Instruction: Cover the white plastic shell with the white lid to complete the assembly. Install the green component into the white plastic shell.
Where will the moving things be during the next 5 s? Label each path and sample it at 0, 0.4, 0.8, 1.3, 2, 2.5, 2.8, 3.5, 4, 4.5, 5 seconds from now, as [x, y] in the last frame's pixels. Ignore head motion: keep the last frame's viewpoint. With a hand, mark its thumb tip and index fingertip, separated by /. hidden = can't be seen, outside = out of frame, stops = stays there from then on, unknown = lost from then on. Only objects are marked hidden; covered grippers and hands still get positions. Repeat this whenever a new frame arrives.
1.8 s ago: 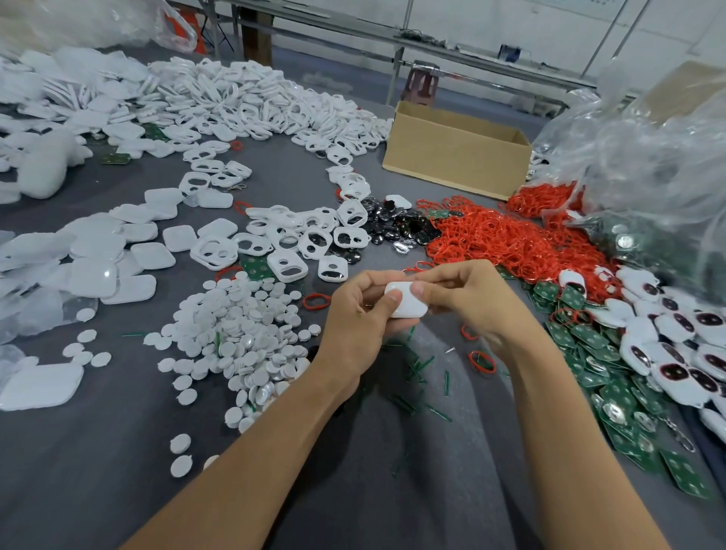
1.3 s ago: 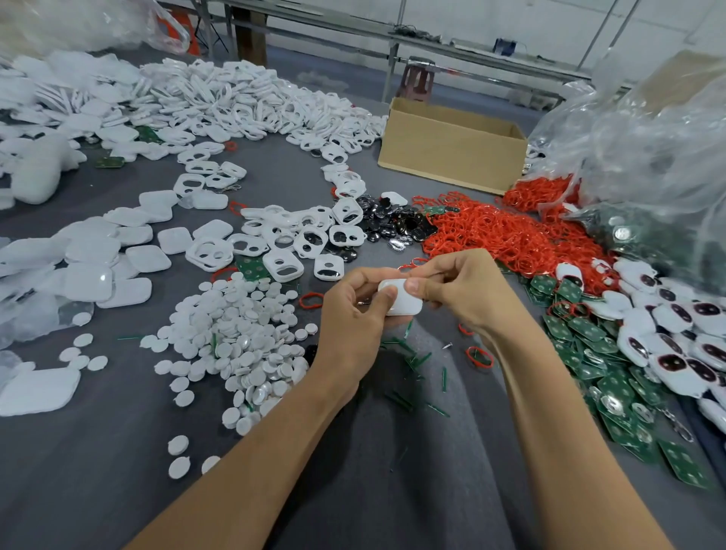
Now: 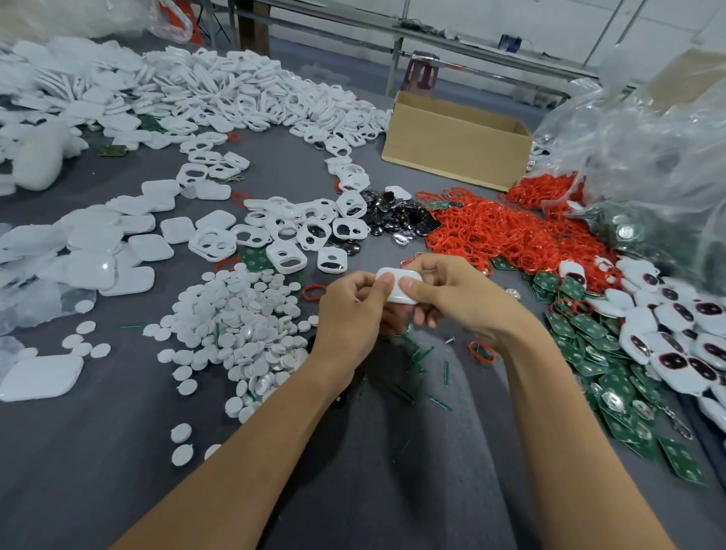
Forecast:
white plastic shell with lid and dark oval window: [398, 285] [396, 266] [390, 271] [394, 273] [393, 276] [392, 270] [382, 276] [380, 290] [376, 292] stops
left hand: [385, 273]/[394, 292] [370, 253]/[386, 273] [382, 276]/[378, 256] [392, 288]/[386, 251] [392, 288]/[389, 254] [385, 275]/[380, 259] [390, 277]/[381, 259] [391, 291]/[382, 275] [384, 293]/[376, 279] [380, 294]/[373, 279] [376, 293]/[369, 277]
right hand: [399, 280]/[400, 286] [395, 273]/[402, 267] [407, 270]/[400, 250] [409, 278]/[399, 264] [408, 281]/[398, 260] [406, 279]/[400, 262] [398, 284]/[394, 268] [392, 294]/[413, 295] [390, 299]/[425, 305] stops

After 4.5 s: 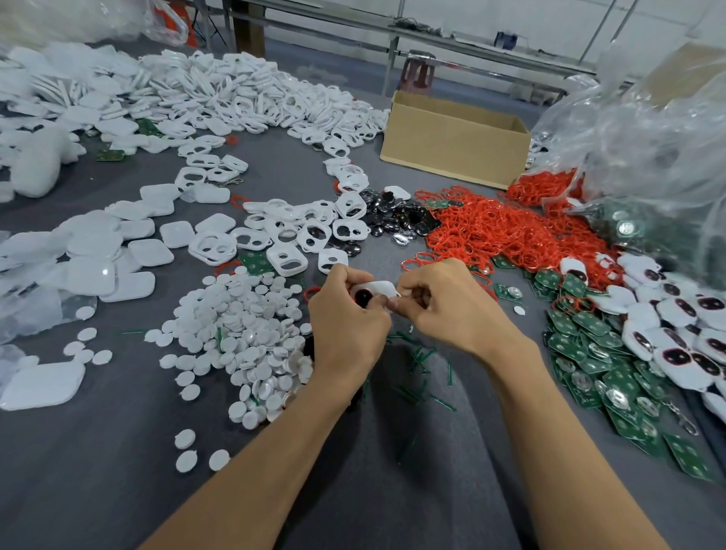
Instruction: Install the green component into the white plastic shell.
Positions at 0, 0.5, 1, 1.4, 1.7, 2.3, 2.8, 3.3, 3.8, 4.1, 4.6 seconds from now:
white plastic shell with lid and dark oval window: [374, 294] [374, 295] [379, 292] [381, 293] [385, 295] [383, 296] [381, 279] [375, 266] [384, 269] stops
left hand: [381, 295]/[374, 280] [377, 293]/[370, 278] [386, 291]/[380, 273] [388, 292]/[385, 278] [391, 299]/[386, 283] [387, 298]/[384, 282] [386, 287]/[380, 258] [368, 258]/[373, 241] [391, 264]/[386, 246] stops
right hand: [393, 300]/[424, 307] [395, 302]/[423, 309] [394, 296]/[428, 305] [395, 301]/[431, 307] [394, 305]/[436, 306] [395, 306]/[435, 309] [390, 286]/[421, 297] [401, 280]/[392, 279] [400, 280]/[398, 285] [396, 276]/[398, 285] [525, 294]/[507, 271]

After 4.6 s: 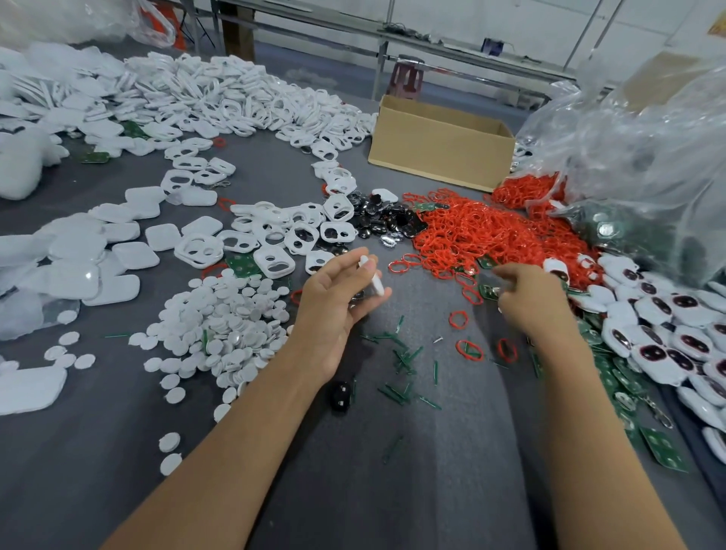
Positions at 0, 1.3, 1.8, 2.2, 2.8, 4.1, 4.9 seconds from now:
white plastic shell with lid and dark oval window: [372, 276] [360, 246] [365, 249] [352, 250] [364, 255] [351, 273] [368, 287]
green circuit board: [490, 291] [389, 251] [392, 251] [386, 254] [397, 256] [397, 260] [413, 280]
left hand: [373, 265]/[374, 253] [357, 257]/[356, 219] [366, 259]/[362, 223] [361, 260]/[348, 231] [369, 264]/[359, 235] [355, 252]/[357, 251] [383, 285]/[383, 273]
right hand: [509, 294]/[492, 272] [387, 255]/[380, 256] [392, 255]/[383, 258] [386, 259]/[381, 262] [390, 259]/[383, 263] [394, 266]/[382, 248] [375, 278]/[398, 293]

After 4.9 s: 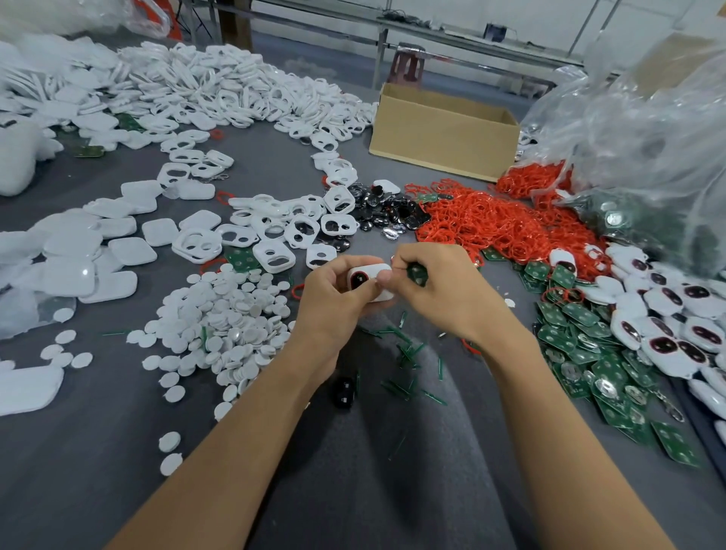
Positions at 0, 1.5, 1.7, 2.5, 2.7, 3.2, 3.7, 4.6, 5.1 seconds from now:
white plastic shell with lid and dark oval window: [370, 281] [359, 284] [359, 285] [370, 269] [365, 258] [378, 259] [387, 258] [355, 273] [370, 271]
green circuit board: [416, 273] [396, 296] [397, 297] [410, 283] [407, 282] [406, 259] [411, 257] [406, 270] [411, 258]
left hand: [386, 279]/[385, 266] [357, 289]/[367, 268] [356, 288]/[366, 267] [382, 271]/[363, 255] [377, 266]/[362, 243] [352, 241]/[386, 250] [372, 253]/[395, 241] [375, 277]/[355, 255] [400, 282]/[386, 265]
right hand: [378, 272]/[401, 287] [374, 296]/[393, 303] [376, 296]/[394, 304] [383, 278]/[402, 282] [383, 280]/[395, 284] [369, 267]/[379, 232] [376, 278]/[382, 241] [397, 275]/[363, 261] [396, 269]/[393, 244]

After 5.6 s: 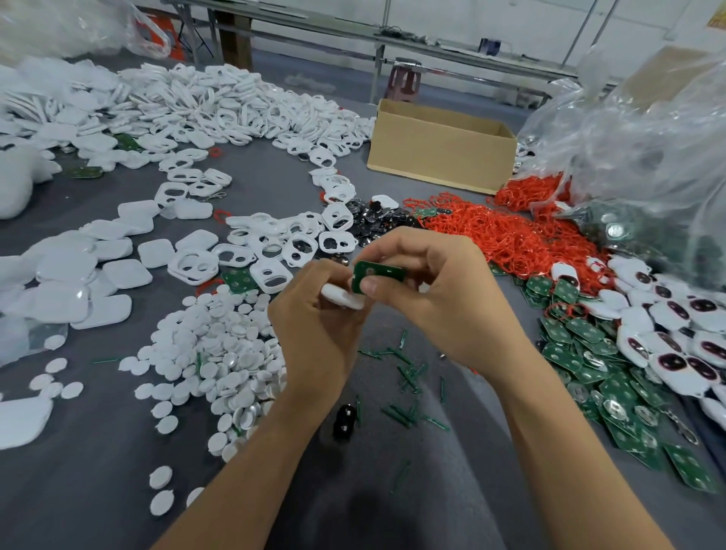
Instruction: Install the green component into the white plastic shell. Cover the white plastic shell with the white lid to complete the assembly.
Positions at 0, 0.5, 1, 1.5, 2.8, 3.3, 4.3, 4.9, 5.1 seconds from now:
white plastic shell with lid and dark oval window: [341, 296] [337, 296] [339, 301] [341, 298] [353, 305] [361, 299] [388, 285] stops
green circuit board: [377, 277] [369, 281] [372, 286] [371, 283] [426, 262] hidden hidden hidden hidden
left hand: [375, 273]/[363, 284] [360, 281]/[355, 288] [349, 292]/[342, 301] [353, 290]/[335, 306] [386, 291]/[353, 309] [414, 314]/[403, 278] [390, 285]/[404, 258] [388, 286]/[403, 257] [388, 281]/[410, 259]
right hand: [362, 284]/[354, 270] [353, 289]/[346, 278] [359, 292]/[353, 293] [367, 282]/[366, 296] [420, 262]/[405, 266] [395, 293]/[395, 253] [392, 297]/[382, 274] [383, 296]/[379, 275] [390, 289]/[380, 274]

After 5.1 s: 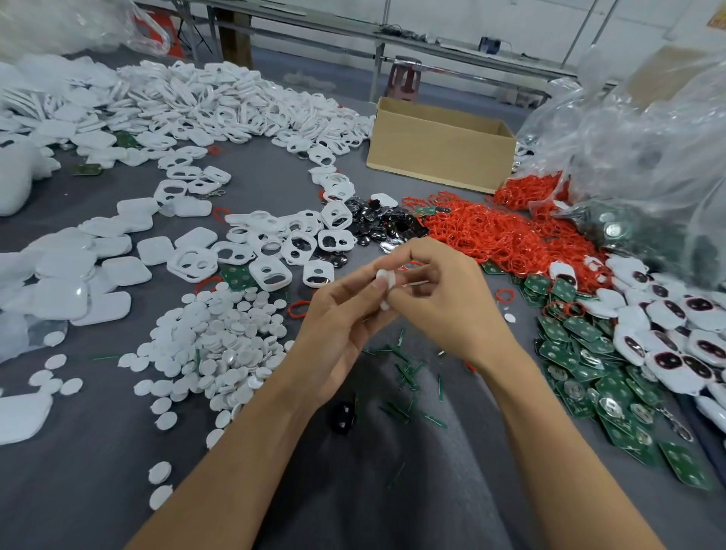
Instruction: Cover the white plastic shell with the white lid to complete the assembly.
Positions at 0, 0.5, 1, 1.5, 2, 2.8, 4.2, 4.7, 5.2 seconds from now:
white plastic shell with lid and dark oval window: [386, 284] [385, 276] [377, 283] [364, 292] [368, 301] [371, 282] [358, 291] [372, 281] [383, 287]
left hand: [387, 279]/[408, 257] [376, 274]/[387, 279] [361, 277]/[381, 278] [348, 284]/[370, 302] [350, 286]/[376, 308] [365, 283]/[382, 285] [345, 280]/[361, 284] [363, 283]/[378, 273] [371, 298]/[366, 267]
right hand: [389, 287]/[378, 272] [376, 294]/[378, 262] [368, 282]/[371, 276] [355, 290]/[356, 271] [354, 301]/[353, 273] [377, 290]/[369, 272] [349, 309]/[356, 278] [383, 302]/[378, 283] [382, 299]/[381, 280]

